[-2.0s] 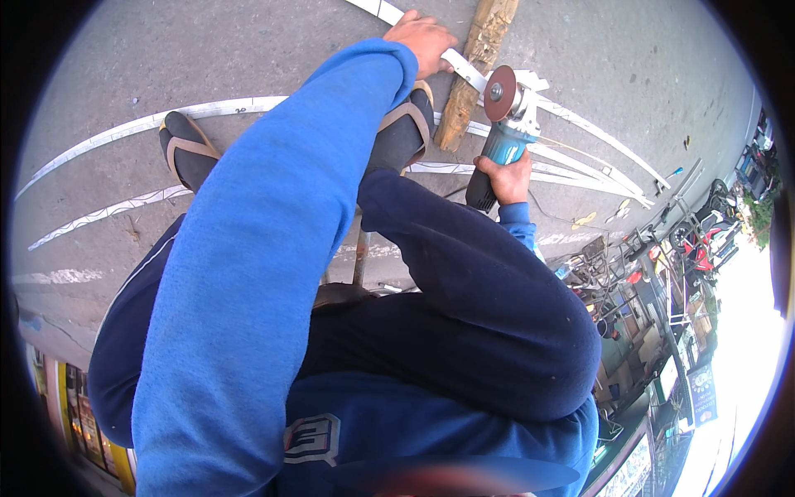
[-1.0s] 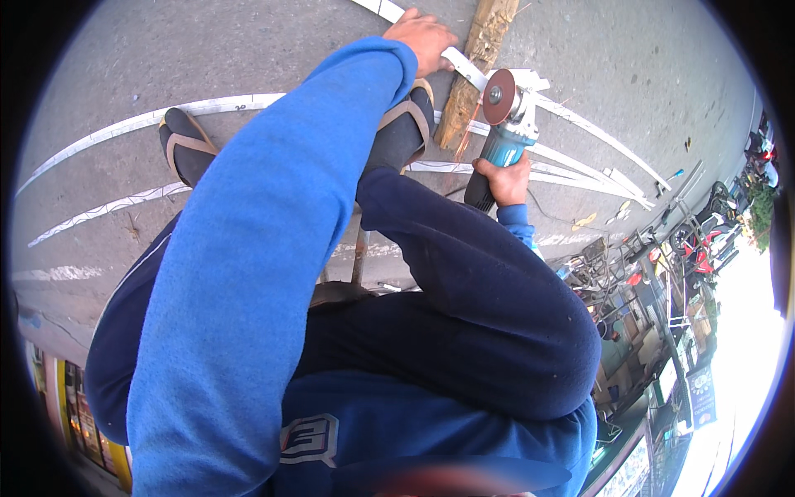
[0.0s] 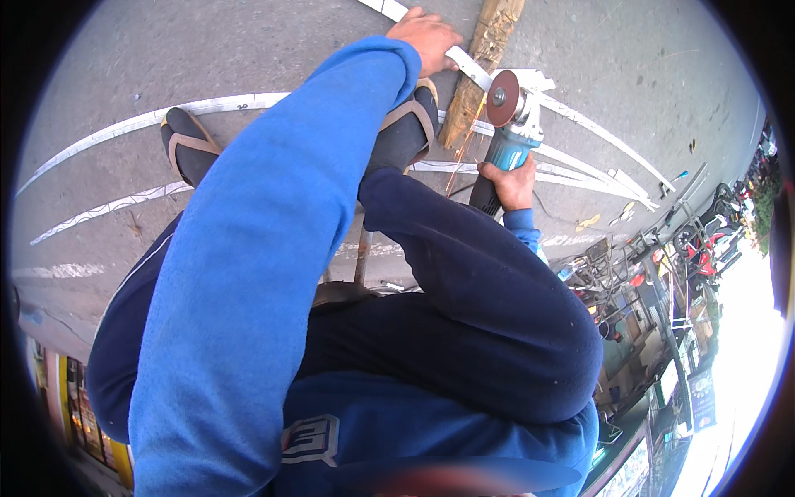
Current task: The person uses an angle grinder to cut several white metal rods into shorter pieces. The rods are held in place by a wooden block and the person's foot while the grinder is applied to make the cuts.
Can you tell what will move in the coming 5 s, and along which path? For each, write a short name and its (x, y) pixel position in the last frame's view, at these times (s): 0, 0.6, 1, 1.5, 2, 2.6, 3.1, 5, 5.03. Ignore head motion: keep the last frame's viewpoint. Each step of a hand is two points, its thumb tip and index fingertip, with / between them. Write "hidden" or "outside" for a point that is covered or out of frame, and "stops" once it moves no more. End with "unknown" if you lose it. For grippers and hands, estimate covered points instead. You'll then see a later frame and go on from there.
blue angle grinder: (509, 142) (510, 144) (510, 141) (522, 150) (533, 120) (542, 120) (546, 120) (513, 152) (514, 152)
short white metal strip: (400, 15) (402, 15) (402, 15) (400, 19) (398, 27) (399, 26) (404, 21) (462, 27) (452, 10)
left hand: (451, 65)/(450, 49) (450, 65)/(450, 48) (449, 65)/(448, 48) (432, 41)/(446, 32) (429, 50)/(445, 32) (432, 51)/(443, 35) (443, 49)/(447, 33) (424, 43)/(417, 36) (422, 31)/(414, 29)
right hand: (483, 164)/(504, 149) (484, 166)/(506, 150) (486, 165)/(507, 147) (494, 166)/(520, 155) (522, 151)/(552, 133) (536, 150)/(564, 131) (531, 150)/(560, 138) (483, 159)/(500, 147) (485, 158)/(501, 148)

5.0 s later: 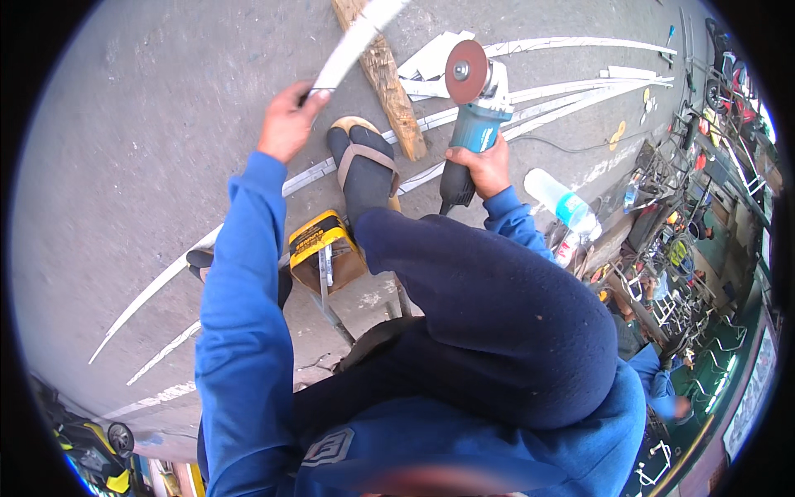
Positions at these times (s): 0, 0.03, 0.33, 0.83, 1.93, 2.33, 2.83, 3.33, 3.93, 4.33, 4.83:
blue angle grinder: (476, 124) (477, 124) (488, 120) (466, 119) (448, 118) (449, 118) (450, 117) (449, 118) (451, 108) stops
short white metal strip: (347, 52) (325, 48) (300, 67) (301, 71) (316, 88) stops
left hand: (326, 92)/(322, 87) (314, 86)/(314, 85) (331, 54)/(333, 55) (328, 74)/(320, 53) (341, 85)/(333, 68) (341, 85)/(333, 68) (341, 86)/(334, 68) (342, 86)/(335, 68) (345, 84)/(334, 67) stops
right hand: (450, 151)/(463, 127) (451, 149)/(465, 127) (460, 143)/(474, 127) (442, 146)/(455, 122) (425, 147)/(446, 120) (426, 147)/(447, 119) (427, 147)/(445, 121) (427, 146)/(447, 120) (430, 134)/(447, 107) (429, 132)/(446, 107) (430, 136)/(448, 114)

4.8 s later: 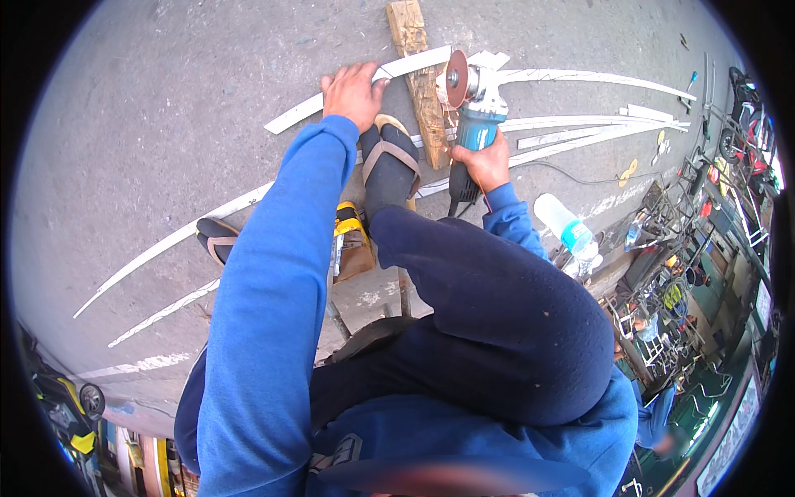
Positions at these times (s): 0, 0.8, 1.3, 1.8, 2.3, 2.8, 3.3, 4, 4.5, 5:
blue angle grinder: (478, 125) (482, 109) (481, 116) (481, 119) (486, 110) stops
right hand: (454, 147)/(473, 128) (458, 130)/(480, 111) (455, 136)/(476, 118) (458, 143)/(477, 124) (461, 134)/(481, 115) stops

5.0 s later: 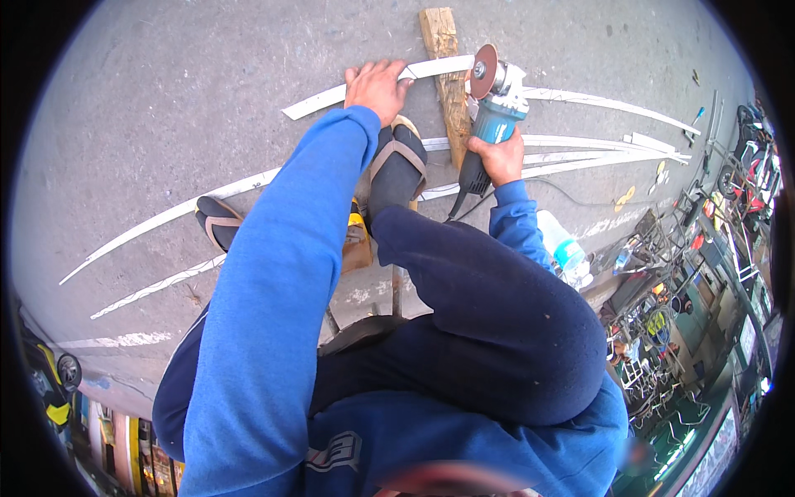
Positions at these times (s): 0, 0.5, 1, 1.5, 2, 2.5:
blue angle grinder: (496, 121) (495, 123) (495, 123) (503, 116) (525, 96) (529, 100)
short white metal strip: (377, 80) (377, 79) (376, 79) (376, 80) (378, 64) (382, 64)
right hand: (470, 139)/(492, 123) (471, 143)/(491, 128) (472, 144)/(489, 129) (485, 140)/(493, 123) (517, 130)/(544, 109) (533, 136)/(552, 111)

